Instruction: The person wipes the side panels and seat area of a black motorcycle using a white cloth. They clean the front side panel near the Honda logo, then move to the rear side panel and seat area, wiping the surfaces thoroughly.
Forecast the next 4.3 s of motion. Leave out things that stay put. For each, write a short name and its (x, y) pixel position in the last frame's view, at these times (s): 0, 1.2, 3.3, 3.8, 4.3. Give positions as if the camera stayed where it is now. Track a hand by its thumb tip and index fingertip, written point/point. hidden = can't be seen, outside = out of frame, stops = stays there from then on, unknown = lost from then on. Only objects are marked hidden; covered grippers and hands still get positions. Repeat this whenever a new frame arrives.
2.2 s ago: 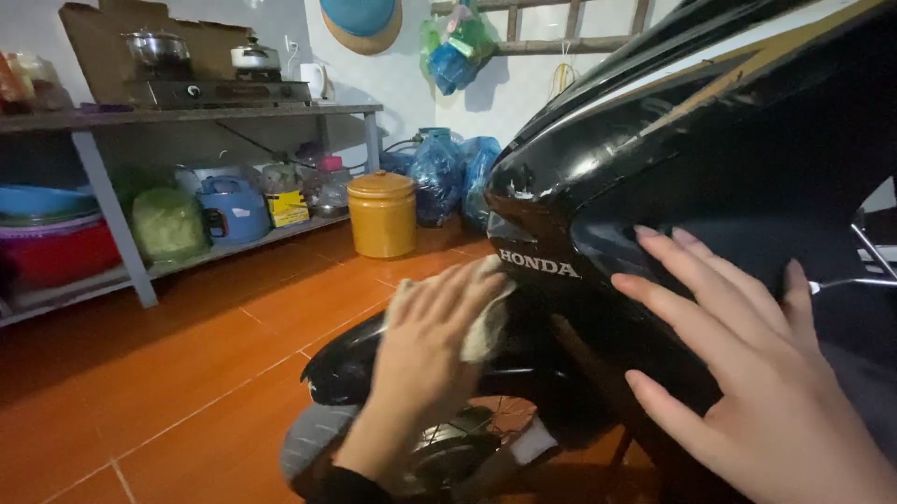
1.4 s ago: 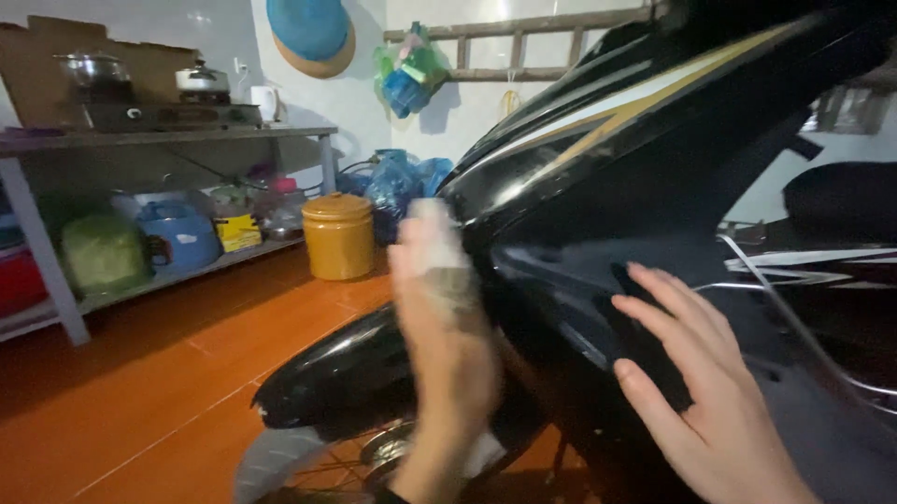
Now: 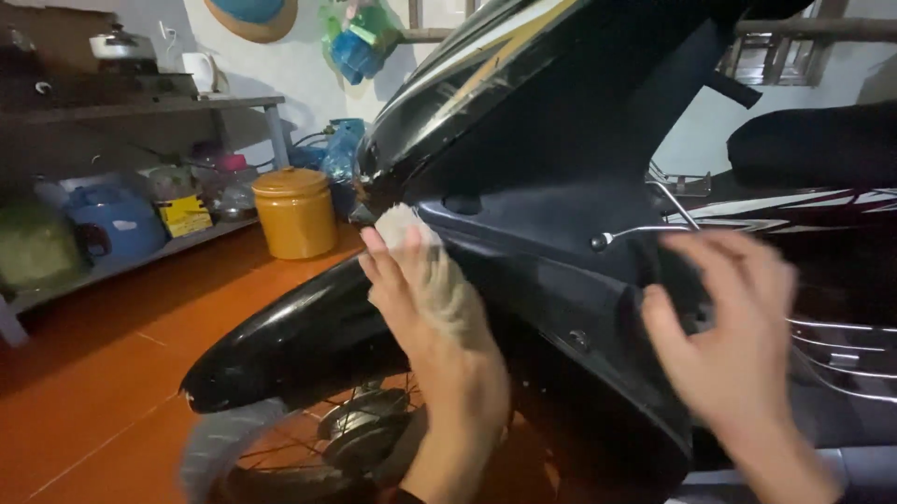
white cleaning cloth: (428, 266) (555, 335) (645, 410) (544, 312) (509, 299)
left hand: (462, 279)/(401, 232) (563, 390)/(601, 331) (627, 405)/(653, 391) (566, 335)/(584, 323) (560, 384)/(590, 331)
right hand: (660, 292)/(668, 243) (641, 290)/(692, 220) (646, 315)/(686, 246) stops

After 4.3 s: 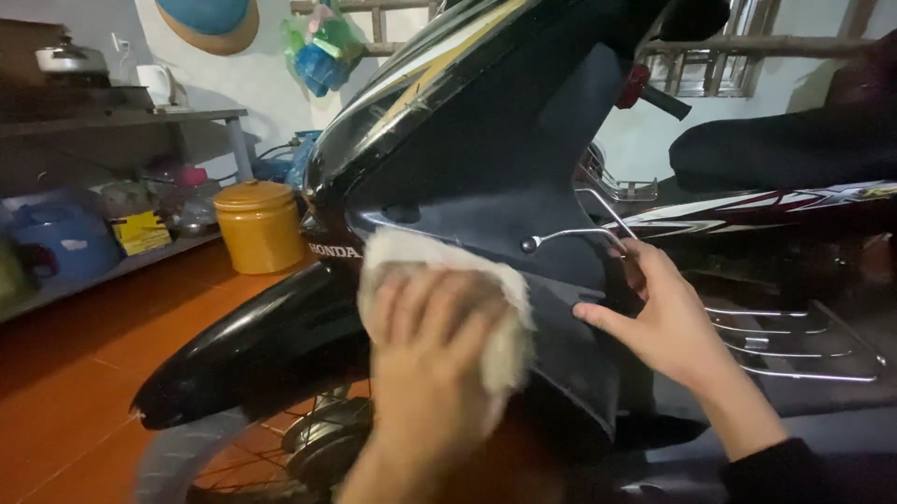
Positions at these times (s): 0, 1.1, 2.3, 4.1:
white cleaning cloth: (451, 301) (460, 355) (514, 391) (498, 363)
left hand: (500, 376)/(523, 326) (467, 358)/(463, 324) (540, 392)/(531, 352) (526, 351)/(482, 336)

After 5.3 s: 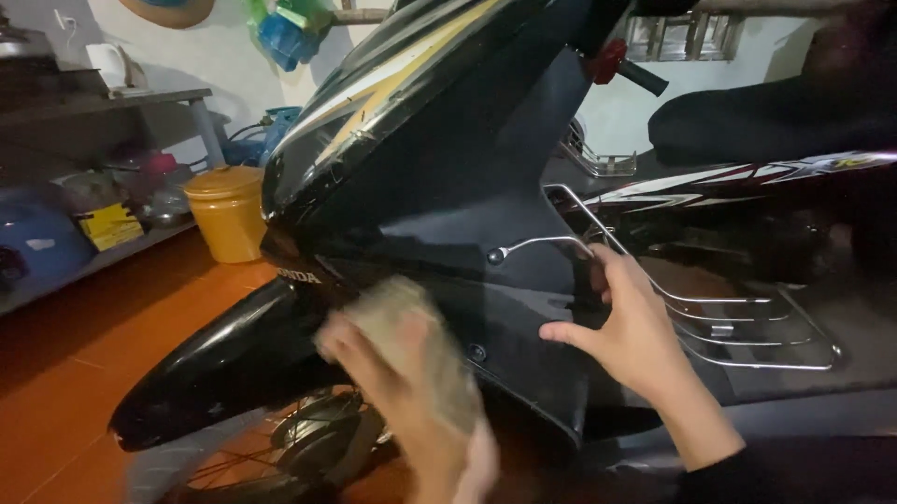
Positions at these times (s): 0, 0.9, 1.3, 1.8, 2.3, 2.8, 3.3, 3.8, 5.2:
white cleaning cloth: (404, 343) (405, 342) (398, 345) (365, 314) (367, 311) (409, 338) (489, 380) (503, 375) (514, 345)
left hand: (385, 349)/(397, 318) (442, 350)/(409, 310) (422, 340)/(366, 304) (344, 318)/(343, 286) (415, 332)/(329, 304) (437, 328)/(335, 323) (456, 360)/(454, 344) (538, 453)/(557, 394) (493, 313)/(508, 342)
right hand: (545, 334)/(591, 252) (553, 334)/(591, 247) (564, 329)/(592, 250) (548, 333)/(602, 249) (546, 333)/(597, 248) (547, 333)/(596, 249) (545, 332)/(592, 245) (547, 331)/(588, 241) (532, 448)/(477, 277)

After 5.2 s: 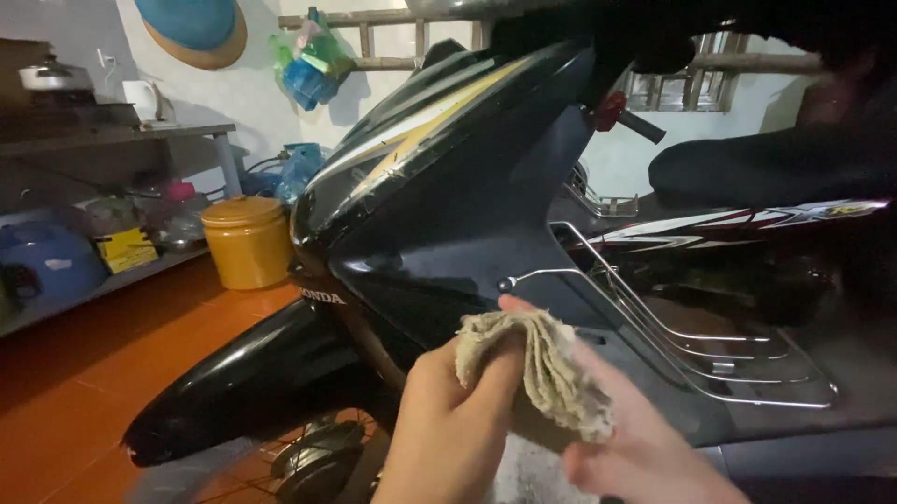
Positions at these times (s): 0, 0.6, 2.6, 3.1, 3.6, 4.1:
white cleaning cloth: (540, 371) (615, 289) (476, 379) (532, 397) (560, 398) (552, 388)
left hand: (518, 341)/(533, 369) (359, 297)/(315, 246) unknown
right hand: (561, 465)/(506, 307) (598, 327)/(573, 275) (454, 447)/(462, 336) (565, 440)/(512, 347) (570, 432)/(532, 350) (592, 454)/(524, 344)

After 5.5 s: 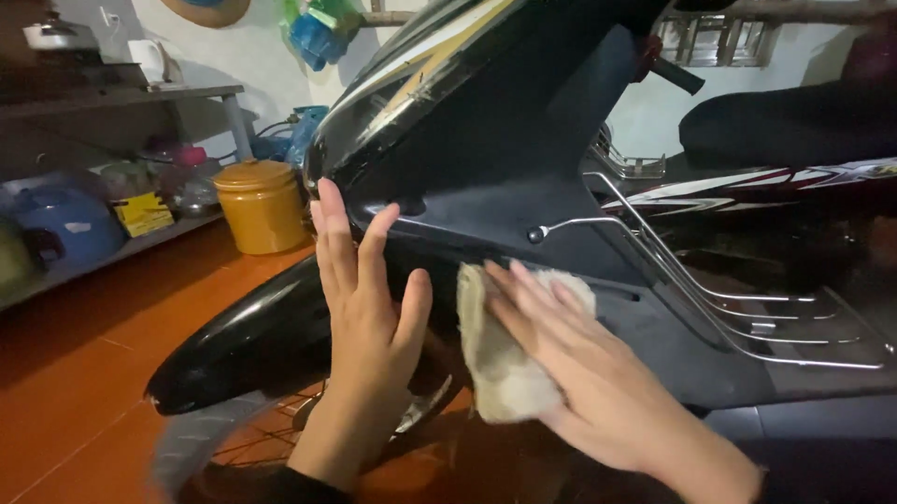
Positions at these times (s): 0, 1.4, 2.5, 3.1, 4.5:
white cleaning cloth: (516, 343) (546, 386) (457, 327) (506, 373) (483, 347)
left hand: (413, 273)/(402, 214) (406, 275)/(396, 212) (538, 381)/(484, 322) (531, 400)/(456, 349) (516, 368)/(451, 332)
right hand: (542, 381)/(495, 298) (500, 430)/(467, 379) (542, 318)/(520, 225) (633, 289)/(657, 241) (610, 291)/(646, 252)

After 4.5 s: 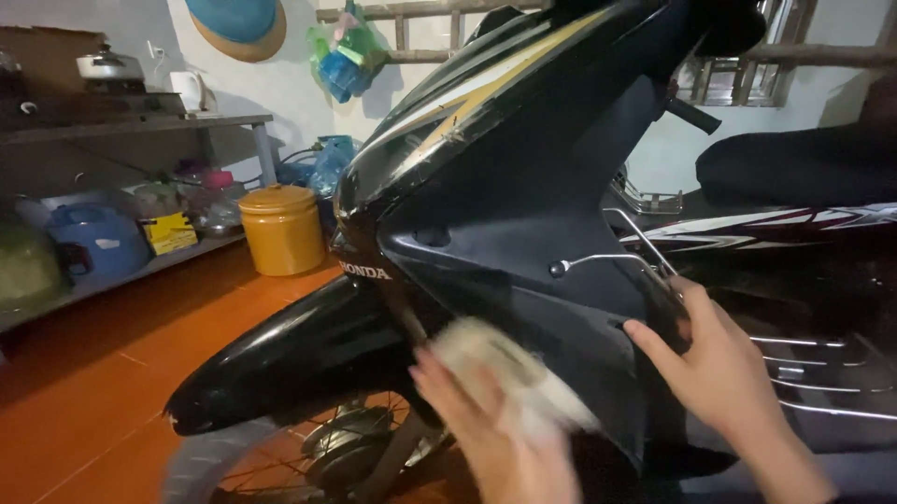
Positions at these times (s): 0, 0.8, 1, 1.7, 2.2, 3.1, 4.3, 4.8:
white cleaning cloth: (502, 381) (569, 433) (419, 288) (579, 435) (582, 437) (583, 449) (459, 313) (560, 367)
left hand: (535, 404)/(470, 364) (564, 427)/(555, 404) (476, 326)/(396, 277) (570, 432)/(560, 403) (570, 423)/(536, 413) (571, 430)/(569, 420) (486, 339)/(417, 299) (584, 427)/(595, 386)
right hand: (630, 328)/(665, 289) (635, 328)/(666, 288) (635, 328)/(667, 287) (642, 331)/(668, 285) (642, 330)/(665, 286) (641, 329)/(665, 281) (642, 328)/(667, 280) (617, 324)/(661, 266)

